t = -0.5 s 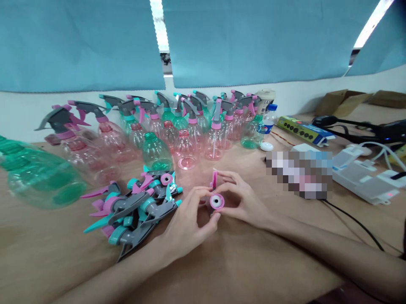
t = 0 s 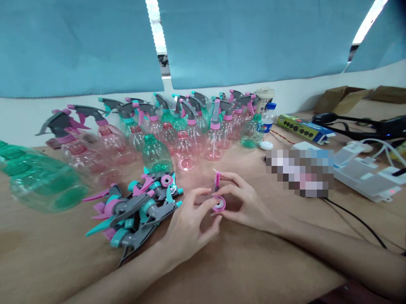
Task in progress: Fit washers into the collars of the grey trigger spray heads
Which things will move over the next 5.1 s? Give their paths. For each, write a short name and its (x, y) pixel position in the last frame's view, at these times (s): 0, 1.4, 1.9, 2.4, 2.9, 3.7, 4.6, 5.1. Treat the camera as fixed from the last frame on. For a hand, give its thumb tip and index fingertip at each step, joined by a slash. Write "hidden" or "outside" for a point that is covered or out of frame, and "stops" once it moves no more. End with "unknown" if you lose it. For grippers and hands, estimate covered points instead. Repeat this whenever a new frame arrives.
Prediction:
white washer: (219, 203) (216, 210) (215, 210) (214, 210) (206, 202) (214, 202) (219, 208) (221, 206)
left hand: (215, 216)/(221, 204) (211, 212)/(215, 212) (213, 214)/(216, 216) (208, 213)/(214, 214) (200, 201)/(211, 202) (206, 204)/(215, 203) (219, 224)/(223, 216) (221, 226)/(223, 216)
right hand: (217, 211)/(215, 199) (216, 214)/(214, 206) (218, 217)/(216, 208) (220, 204)/(219, 193) (219, 204)/(219, 193) (217, 216)/(215, 200) stops

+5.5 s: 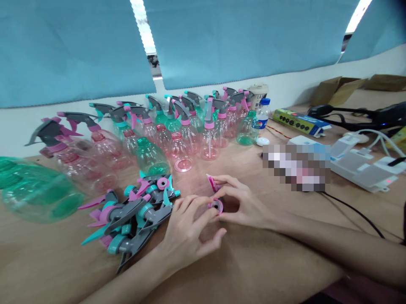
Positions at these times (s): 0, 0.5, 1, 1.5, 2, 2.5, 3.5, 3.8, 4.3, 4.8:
white washer: (217, 206) (216, 209) (217, 210) (216, 205) (216, 206) (215, 208) (216, 209) (215, 209) (215, 209) (213, 198)
left hand: (220, 226)/(220, 215) (217, 219)/(213, 208) (216, 220)/(217, 210) (219, 224)/(219, 214) (217, 220)/(216, 204) (217, 222)/(216, 218) (218, 226)/(220, 219) (217, 220)/(215, 210) (216, 218)/(213, 209) (229, 264)/(229, 265)
right hand: (217, 216)/(213, 203) (216, 218)/(212, 205) (215, 220)/(211, 205) (216, 216)/(212, 202) (216, 217)/(213, 202) (216, 218)/(212, 204) (216, 219)/(212, 207) (216, 219)/(211, 207) (216, 219)/(211, 205) (212, 210)/(209, 194)

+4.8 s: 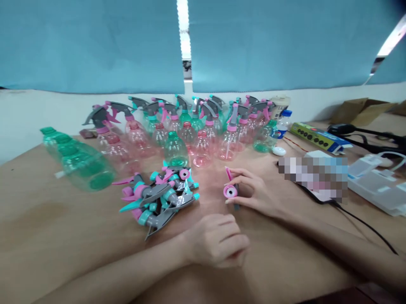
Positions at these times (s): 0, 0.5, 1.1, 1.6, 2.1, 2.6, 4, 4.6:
grey spray head with pink collar: (230, 188) (162, 174) (156, 186) (152, 192) (149, 198) stops
white washer: (230, 192) (152, 181) (144, 191) hidden hidden hidden hidden hidden
grey spray head with teal collar: hidden hidden hidden hidden hidden (178, 212) (200, 203) (207, 200)
pile of grey spray heads: (156, 198) (156, 198) (156, 198) (152, 204) (148, 211) (143, 215) (145, 209) (136, 212)
left hand: (246, 246)/(245, 247) (236, 281)/(228, 273) (128, 239)/(134, 234) (128, 205)/(132, 194) (119, 230)/(122, 204) (118, 221)/(128, 205) (133, 229)/(143, 211) (171, 225)/(179, 217)
right hand: (229, 202)/(227, 188) (151, 193)/(148, 183) (138, 214)/(137, 185) (130, 223)/(127, 187) (151, 224)/(150, 187) (165, 232)/(160, 195) (192, 213)/(200, 201) (211, 209)/(205, 199)

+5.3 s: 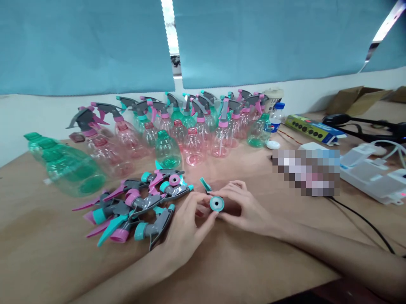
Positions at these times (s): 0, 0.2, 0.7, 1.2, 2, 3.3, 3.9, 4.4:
grey spray head with teal collar: (216, 200) (218, 199) (219, 202) (221, 199) (219, 201) (218, 204) (222, 194) (220, 201)
left hand: (213, 212)/(213, 204) (212, 213)/(215, 205) (213, 219)/(219, 205) (214, 220)/(219, 203) (215, 219)/(220, 204) (214, 212)/(218, 215) (209, 210)/(212, 214) (209, 205)/(212, 209)
right hand: (219, 212)/(210, 197) (218, 209)/(213, 196) (219, 210)/(212, 199) (222, 208)/(213, 195) (220, 209)/(213, 197) (218, 215)/(214, 209) (224, 202)/(219, 195) (220, 213)/(216, 198)

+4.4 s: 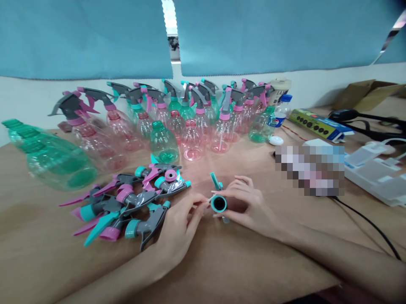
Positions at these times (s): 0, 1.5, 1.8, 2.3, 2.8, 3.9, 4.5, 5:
white washer: (209, 202) (217, 209) (217, 212) (220, 210) stops
left hand: (206, 205)/(210, 209) (209, 210)/(215, 212) (212, 212)/(211, 217) (219, 227)/(224, 219) (218, 224)/(222, 218) (213, 219)/(216, 209) (212, 217)/(216, 211) (218, 224)/(224, 210)
right hand: (218, 213)/(214, 197) (218, 214)/(211, 204) (217, 217)/(211, 205) (220, 216)/(213, 203) stops

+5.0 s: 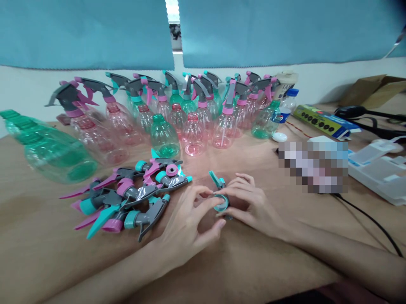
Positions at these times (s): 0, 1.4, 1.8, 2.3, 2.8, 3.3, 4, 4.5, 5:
grey spray head with teal collar: (220, 198) (219, 201) (219, 200) (218, 204) (218, 201) (247, 157) (254, 156) stops
white washer: (221, 203) (220, 205) (220, 204) (219, 208) (218, 205) (244, 157) hidden hidden hidden
grey spray head with teal collar and nozzle: (173, 181) (173, 181) (173, 181) (173, 181) (173, 181) (173, 181) (195, 188) (226, 210) (223, 192)
grey spray head with pink collar and trigger: (167, 169) (167, 169) (167, 169) (167, 169) (167, 169) (167, 169) (183, 172) (190, 167) (190, 167)
left hand: (219, 219)/(225, 206) (217, 225)/(224, 214) (215, 219)/(219, 206) (219, 226)/(222, 212) (218, 228)/(224, 213) (207, 208)/(210, 201) (220, 231)/(226, 207) outside/(262, 254) (219, 232)/(226, 210)
right hand: (221, 208)/(215, 198) (220, 214)/(216, 200) (220, 212)/(216, 199) (219, 216)/(215, 202) (219, 214)/(215, 200) (245, 164)/(244, 153) (231, 183)/(227, 180) (214, 208)/(224, 200) (228, 201)/(223, 199)

